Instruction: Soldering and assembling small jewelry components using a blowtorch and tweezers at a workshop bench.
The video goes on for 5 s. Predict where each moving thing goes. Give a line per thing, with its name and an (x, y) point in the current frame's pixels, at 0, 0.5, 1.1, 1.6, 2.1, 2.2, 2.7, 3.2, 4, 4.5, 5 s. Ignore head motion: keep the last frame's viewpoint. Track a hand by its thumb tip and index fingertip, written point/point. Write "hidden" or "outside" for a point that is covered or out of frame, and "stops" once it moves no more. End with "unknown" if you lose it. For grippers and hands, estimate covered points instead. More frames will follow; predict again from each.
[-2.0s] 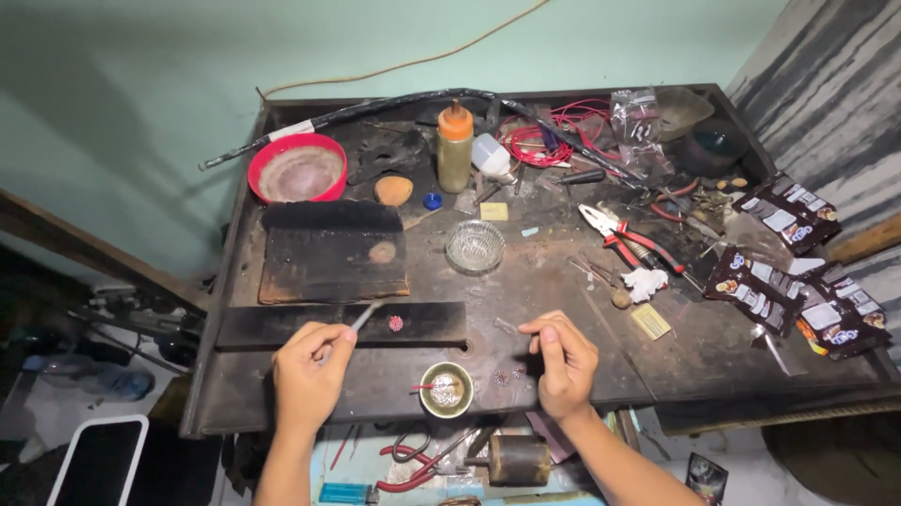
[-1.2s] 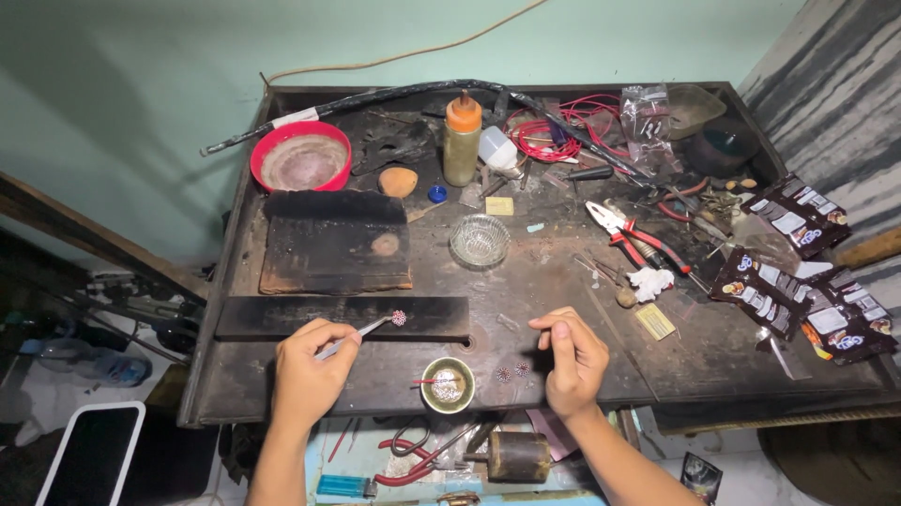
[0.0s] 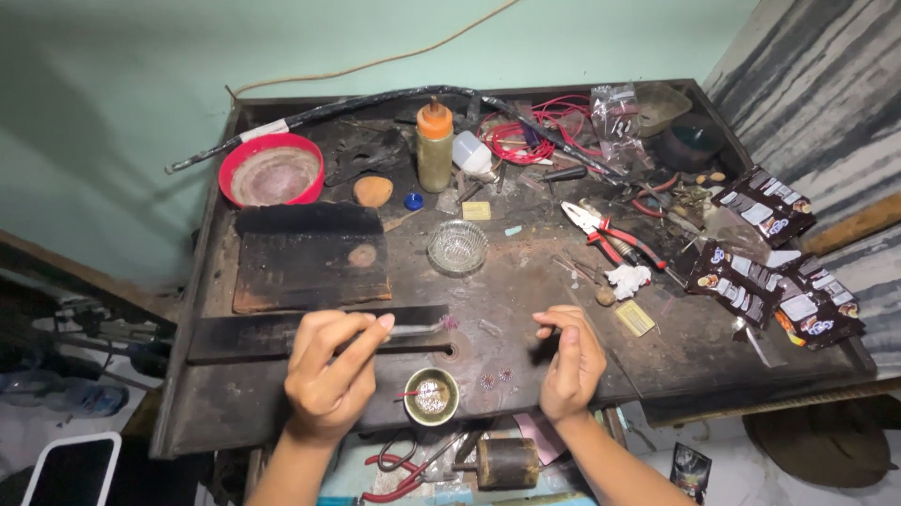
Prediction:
metal tweezers: (401, 330) (385, 341) (383, 350) (380, 343) (252, 203) (255, 190) (248, 181) (239, 171) (290, 209) (328, 237) (346, 255)
pink gemstone cluster setting: (449, 323) (434, 339) (434, 350) (428, 339) (299, 198) (282, 179) (275, 167) (266, 153) (318, 190) (355, 218) (372, 230)
left hand: (365, 334)/(387, 321) (347, 331)/(372, 331) (347, 341)/(368, 341) (352, 332)/(367, 332) (255, 199)/(271, 197) (249, 192)/(258, 192) (256, 193)/(253, 192) (230, 173)/(239, 180) (288, 199)/(296, 200) (314, 245)/(321, 249) (330, 268)/(338, 271)
right hand: (573, 330)/(535, 324) (568, 331)/(532, 326) (563, 332)/(526, 330) (558, 334)/(523, 331) (550, 336)/(515, 335) (551, 335)/(515, 334) (541, 337)/(507, 334) (541, 338)/(508, 338) (538, 344)/(505, 341) stops

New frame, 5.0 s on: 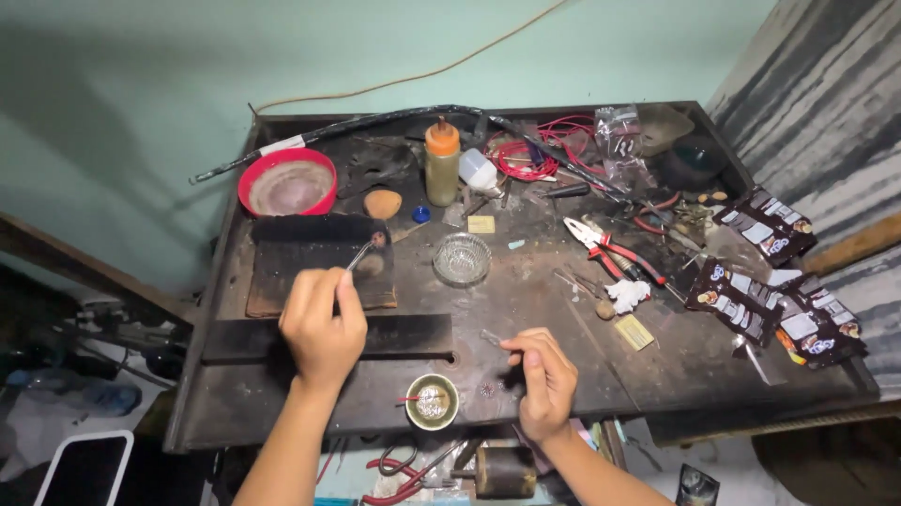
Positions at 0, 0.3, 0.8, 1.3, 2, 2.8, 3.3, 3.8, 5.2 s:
metal tweezers: (353, 263) (353, 259) (353, 289) (372, 298) (441, 358) (334, 401) stops
pink gemstone cluster setting: (379, 240) (377, 234) (392, 258) (407, 284) (484, 359) (487, 358) (485, 361) (476, 358) (461, 389)
blue-lined tool drawer: (442, 472) (442, 472) (442, 472) (442, 472) (442, 472) (442, 472) (441, 482) (439, 492) (439, 492)
left hand: (338, 275)/(345, 278) (335, 275)/(341, 275) (354, 283)/(365, 288) (369, 296)/(373, 306) (428, 360)/(432, 369) (453, 498)/(436, 467) unknown
right hand: (532, 352)/(502, 350) (533, 352)/(503, 351) (533, 353)/(503, 351) (520, 354)/(501, 350) (478, 376)/(493, 353) (482, 367)/(492, 352) (486, 369)/(489, 358) (486, 367)/(485, 354) (467, 396)/(468, 386)

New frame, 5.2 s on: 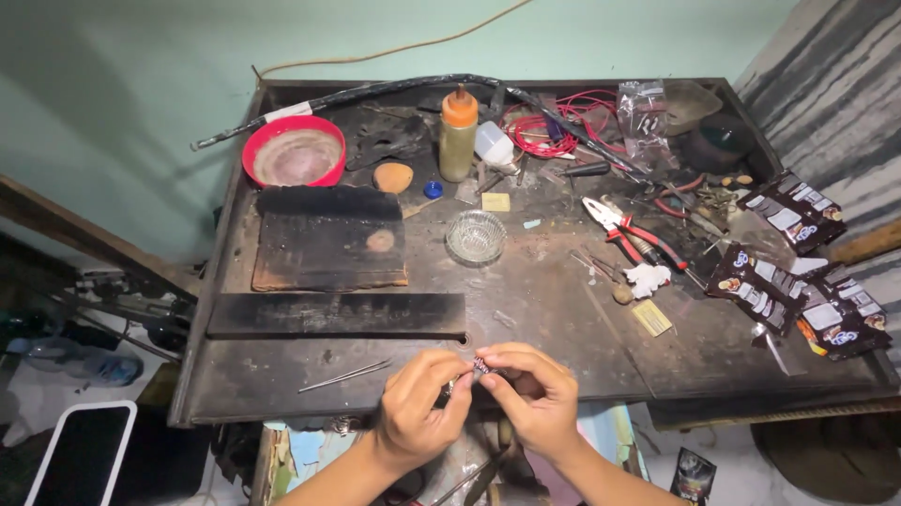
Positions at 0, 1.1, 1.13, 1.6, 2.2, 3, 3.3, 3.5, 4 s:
thin silver ring band: (466, 370) (463, 363) (464, 363) (464, 363) (441, 361) (442, 358) (467, 372) stops
left hand: (467, 373)/(466, 369) (465, 380)/(464, 379) (465, 381)/(464, 381) (466, 383)/(465, 382) (445, 361)/(449, 364) (447, 360)/(448, 364) (464, 373)/(464, 378) (468, 375)/(467, 380) (469, 378)/(468, 384)
right hand: (484, 374)/(486, 364) (479, 386)/(487, 378) (480, 386)/(487, 378) (481, 391)/(489, 383) (492, 355)/(491, 352) (471, 363)/(475, 355) (480, 371)/(480, 364) (484, 369)/(480, 369) (482, 373)/(481, 373)

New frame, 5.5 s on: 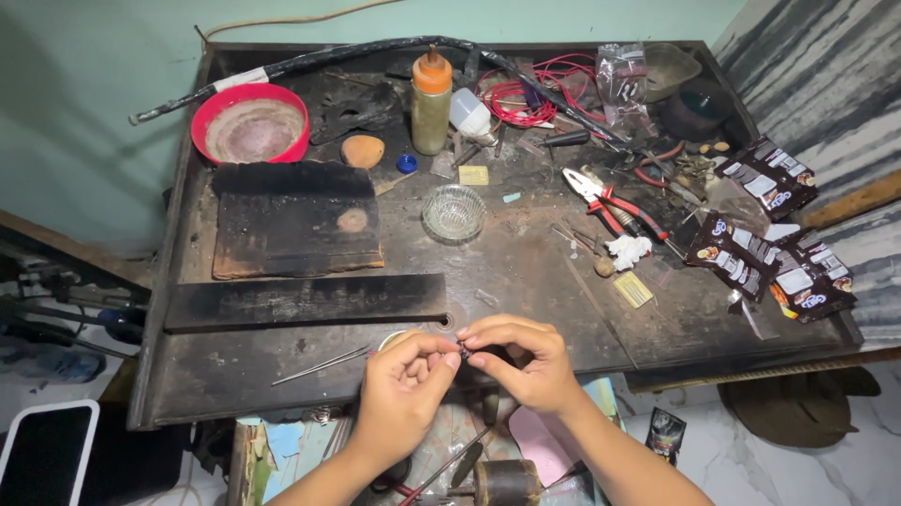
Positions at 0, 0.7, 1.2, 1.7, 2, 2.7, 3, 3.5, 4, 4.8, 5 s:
pink gemstone cluster setting: (465, 350) (465, 352) (467, 352) (488, 321) (482, 330) (467, 358) (467, 360) (465, 366) (481, 348) (466, 358) (468, 357)
left hand: (454, 357)/(458, 358) (458, 364)/(459, 371) (458, 364)/(460, 373) (445, 372)/(448, 386) (456, 369)/(458, 371) (453, 364)/(456, 360) (455, 367)/(455, 363) (454, 374)/(454, 373) (449, 374)/(450, 374) (457, 368)/(458, 376) (455, 368)/(453, 377)
right hand: (471, 356)/(468, 348) (469, 362)/(466, 354) (471, 358)/(469, 355) (491, 329)/(488, 318) (483, 338)/(482, 327) (470, 363)/(470, 352) (468, 369)/(466, 353) (466, 373)/(469, 364) (490, 345)/(487, 337) (472, 363)/(466, 363) (470, 363)/(472, 358)

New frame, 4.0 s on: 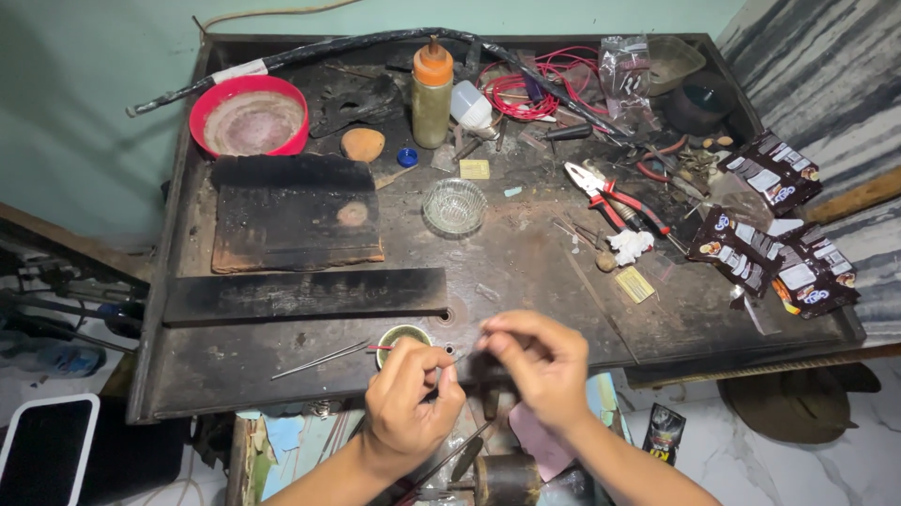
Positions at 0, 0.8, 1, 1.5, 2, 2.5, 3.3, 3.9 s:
left hand: (450, 368)/(451, 367) (457, 361)/(458, 369) (456, 361)/(453, 370) (457, 359)/(458, 366) (453, 356)/(456, 365) (460, 356)/(456, 364) (457, 354)/(459, 345) (455, 359)/(456, 364)
right hand: (491, 339)/(488, 331) (473, 357)/(467, 356) (471, 357)/(472, 352) (473, 354)/(468, 354) (477, 345)/(477, 343) (489, 329)/(483, 321) (475, 351)/(473, 338) (477, 353)/(477, 342)

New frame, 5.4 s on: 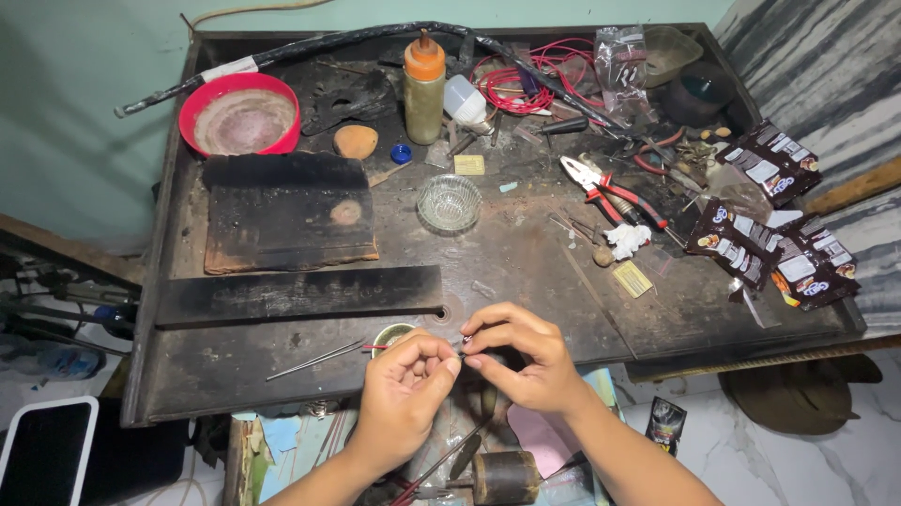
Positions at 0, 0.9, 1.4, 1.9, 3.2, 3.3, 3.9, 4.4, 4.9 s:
pink gemstone cluster setting: (466, 344) (473, 313) (465, 344) (486, 309) (495, 331) (494, 332) (486, 343) stops
thin silver ring band: (458, 356) (422, 329) (455, 351) hidden hidden hidden hidden hidden hidden
slim metal needle file: (445, 458) (445, 458) (445, 458) hidden hidden hidden (484, 396) stops
left hand: (454, 360)/(454, 369) (423, 327)/(432, 323) (456, 360)/(449, 344) (461, 386)/(453, 384) (498, 444)/(486, 443) (505, 426)/(498, 428) (488, 397)/(490, 395) (484, 394)/(489, 390) (481, 392)/(488, 391)
right hand: (469, 358)/(467, 350) (474, 321)/(469, 313) (474, 352)/(471, 346) (490, 317)/(489, 306) (495, 334)/(516, 311) (497, 336)/(515, 316) (486, 346)/(495, 342) stops

